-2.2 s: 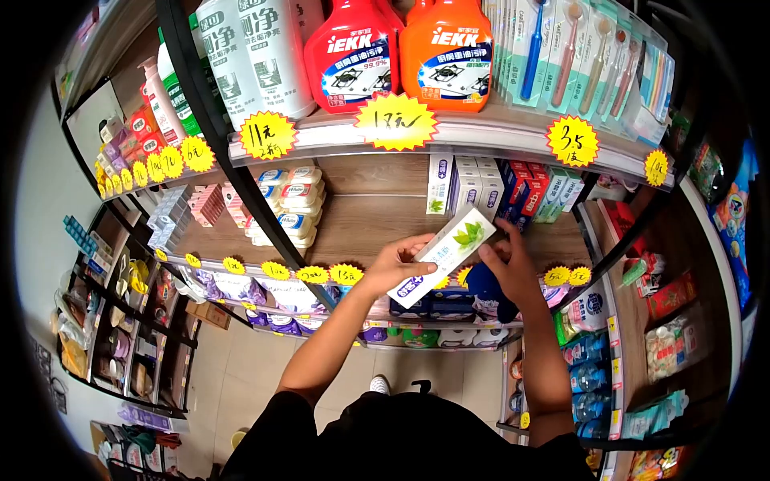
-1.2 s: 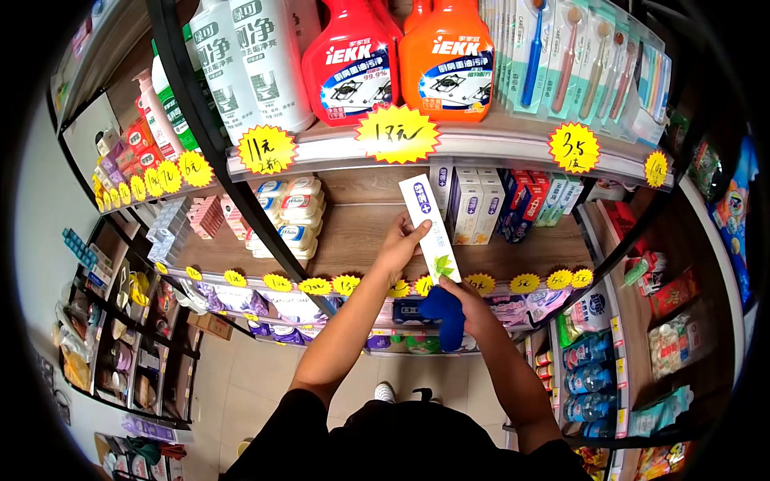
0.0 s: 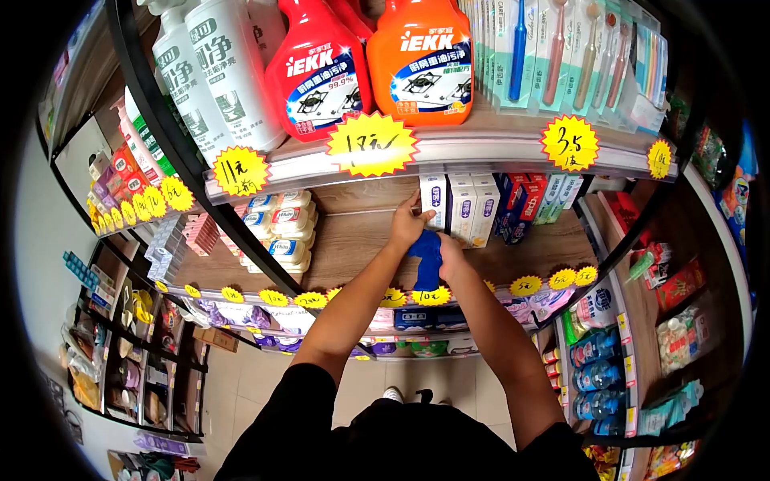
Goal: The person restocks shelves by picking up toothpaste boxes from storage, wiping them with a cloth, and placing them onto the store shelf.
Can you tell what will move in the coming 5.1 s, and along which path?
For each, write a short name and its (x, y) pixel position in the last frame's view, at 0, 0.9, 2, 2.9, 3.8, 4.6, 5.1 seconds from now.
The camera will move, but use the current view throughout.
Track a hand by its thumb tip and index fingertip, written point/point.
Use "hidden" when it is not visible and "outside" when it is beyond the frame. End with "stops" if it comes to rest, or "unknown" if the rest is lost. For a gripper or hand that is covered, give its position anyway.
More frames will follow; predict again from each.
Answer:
blue cleaning cloth: (426, 257) hidden (398, 328) (194, 427) (137, 353) (113, 293) (100, 268)
left hand: (433, 213)/(422, 191) (430, 210)/(423, 187) (402, 318)/(390, 299) (187, 428)/(188, 423) (132, 356)/(137, 356) (112, 327)/(115, 326) (110, 315)/(112, 316)

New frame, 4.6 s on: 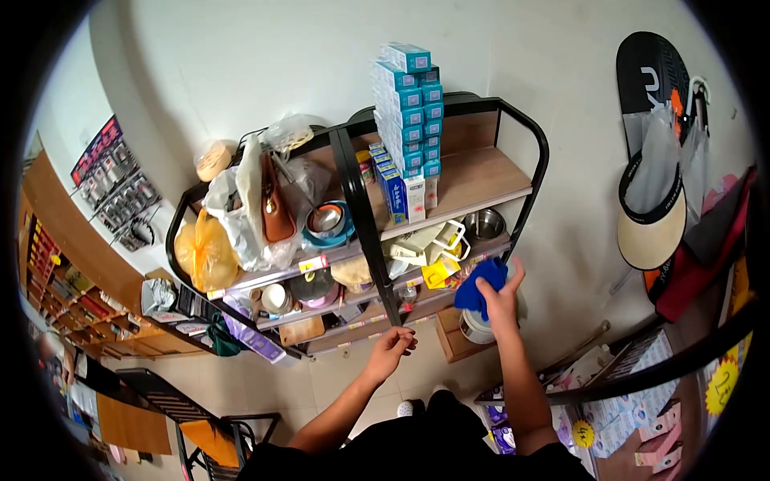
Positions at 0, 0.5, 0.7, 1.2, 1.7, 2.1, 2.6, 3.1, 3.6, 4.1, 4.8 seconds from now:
blue cleaning cloth: (480, 286) (459, 160) (455, 154) (457, 161) (469, 168) (486, 192) (425, 279) (410, 306) (446, 371) (422, 442) (345, 457)
white and purple toothpaste box with green leaves: hidden (439, 148) (439, 148) (445, 146) (454, 156) (463, 187) (421, 260) (379, 287) (414, 364) (415, 427) (349, 456)
left hand: (408, 335)/(413, 335) (407, 271)/(409, 274) (409, 260)/(412, 262) (404, 252)/(407, 253) (422, 238)/(424, 239) (464, 205)/(449, 171) (416, 269)/(409, 234) (386, 293)/(370, 260) (425, 371)/(407, 346) (433, 429)/(415, 416) (354, 465)/(324, 457)
right hand: (482, 280)/(512, 258) (454, 144)/(460, 150) (444, 130)/(451, 128) (447, 149)/(449, 130) (459, 160)/(460, 145) (472, 187)/(472, 167) (422, 271)/(427, 242) (433, 285)/(415, 279) (454, 365)/(458, 347) (428, 447)/(425, 440) (353, 466)/(342, 462)

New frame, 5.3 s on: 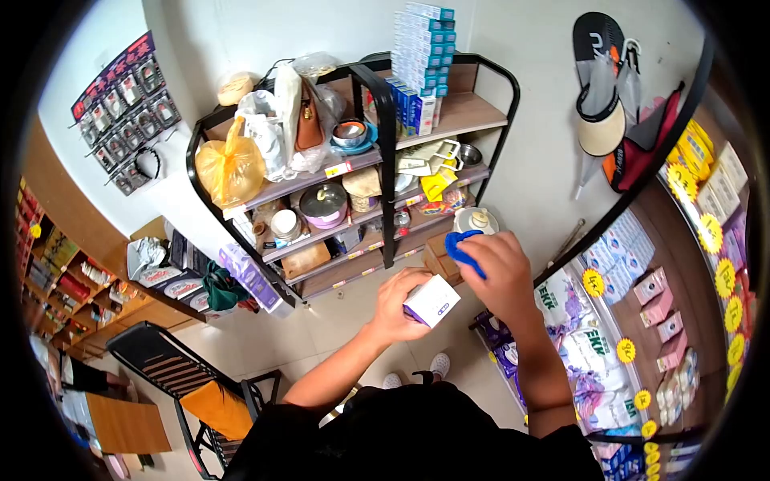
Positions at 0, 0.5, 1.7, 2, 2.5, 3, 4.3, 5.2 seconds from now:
blue cleaning cloth: (463, 250) (520, 297) (633, 429) (648, 414) (577, 452) (645, 454) hidden hidden
white and purple toothpaste box with green leaves: (430, 302) (481, 327) (583, 454) (594, 442) (605, 418) (585, 466) hidden hidden
left hand: (441, 307)/(426, 276) (489, 339)/(485, 304) (618, 404)/(618, 417) (625, 407)/(625, 414) (630, 381)/(632, 402) (622, 437)/(613, 457) unknown
right hand: (464, 269)/(465, 248) (516, 308)/(526, 291) (621, 439)/(635, 430) (652, 411)/(655, 402) (561, 465)/(582, 456) (641, 453)/(650, 454) unknown

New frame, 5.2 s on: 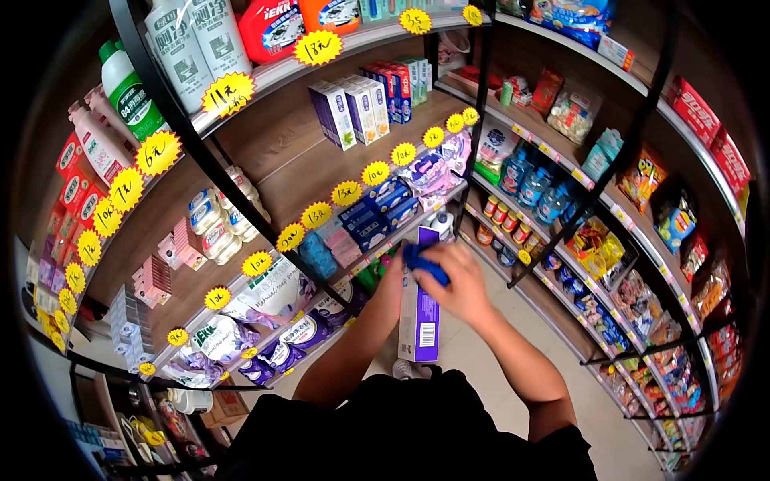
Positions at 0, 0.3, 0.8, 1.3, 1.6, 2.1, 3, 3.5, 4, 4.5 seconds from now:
blue cleaning cloth: (423, 262) (437, 324) (464, 197) (503, 238) (501, 254) (503, 237) (415, 205) (373, 157) (382, 151) (373, 161)
white and purple toothpaste box with green leaves: (421, 301) (423, 261) (470, 266) (446, 259) (442, 247) (437, 243) (372, 160) (348, 124) stops
left hand: (405, 242)/(431, 244) (397, 219)/(428, 227) (440, 220)/(465, 219) (417, 237)/(444, 218) (417, 232)/(437, 213) (398, 223)/(420, 213) (340, 144)/(356, 143) (356, 139)/(336, 129) (353, 127)/(340, 118) (352, 133)/(336, 123)
right hand: (422, 275)/(426, 257) (447, 342)/(441, 324) (461, 202)/(460, 187) (503, 244)/(493, 226) (507, 276)/(504, 268) (504, 253)/(506, 235) (389, 195)/(397, 182) (363, 157)/(374, 143) (363, 133)/(365, 136) (358, 143)/(359, 142)

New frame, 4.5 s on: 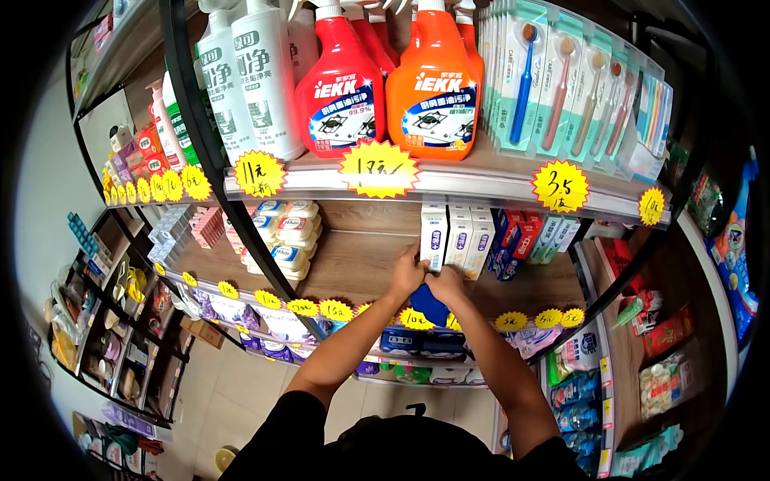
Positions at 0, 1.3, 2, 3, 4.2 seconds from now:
blue cleaning cloth: (430, 303) (428, 304) (423, 350) (207, 427) (130, 315)
left hand: (427, 262)/(421, 239) (426, 258)/(416, 234) (407, 325)/(404, 312) (188, 418)/(194, 416) (117, 327)/(120, 326)
right hand: (427, 276)/(435, 272) (422, 272)/(432, 267) (424, 319)/(421, 322) (203, 415)/(208, 414) (128, 308)/(130, 310)

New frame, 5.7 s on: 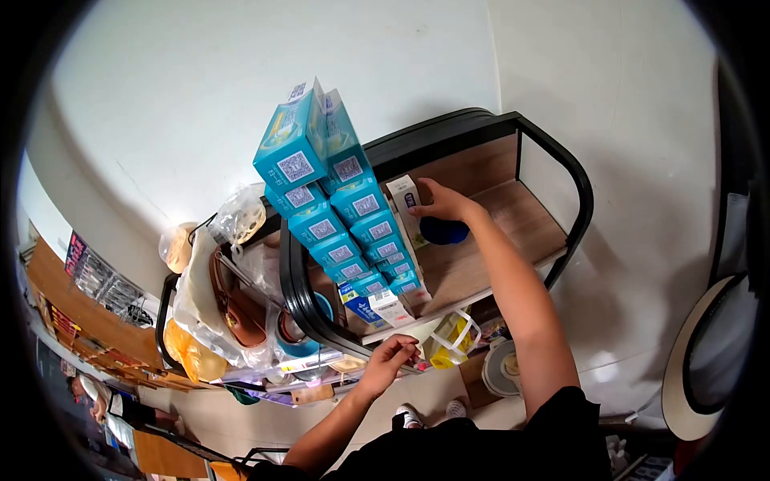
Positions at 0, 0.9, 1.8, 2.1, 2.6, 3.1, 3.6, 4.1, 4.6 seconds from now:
blue cleaning cloth: (443, 228) (482, 277) (380, 454) outside outside outside outside outside hidden
white and purple toothpaste box with green leaves: (408, 210) (457, 250) (330, 444) (319, 478) outside outside outside outside outside
left hand: (410, 348)/(416, 343) (432, 330)/(429, 314) (338, 461)/(327, 426) outside/(319, 466) outside outside outside outside outside
right hand: (411, 212)/(422, 179) (459, 262)/(460, 231) (406, 440)/(384, 426) outside outside outside outside outside unknown

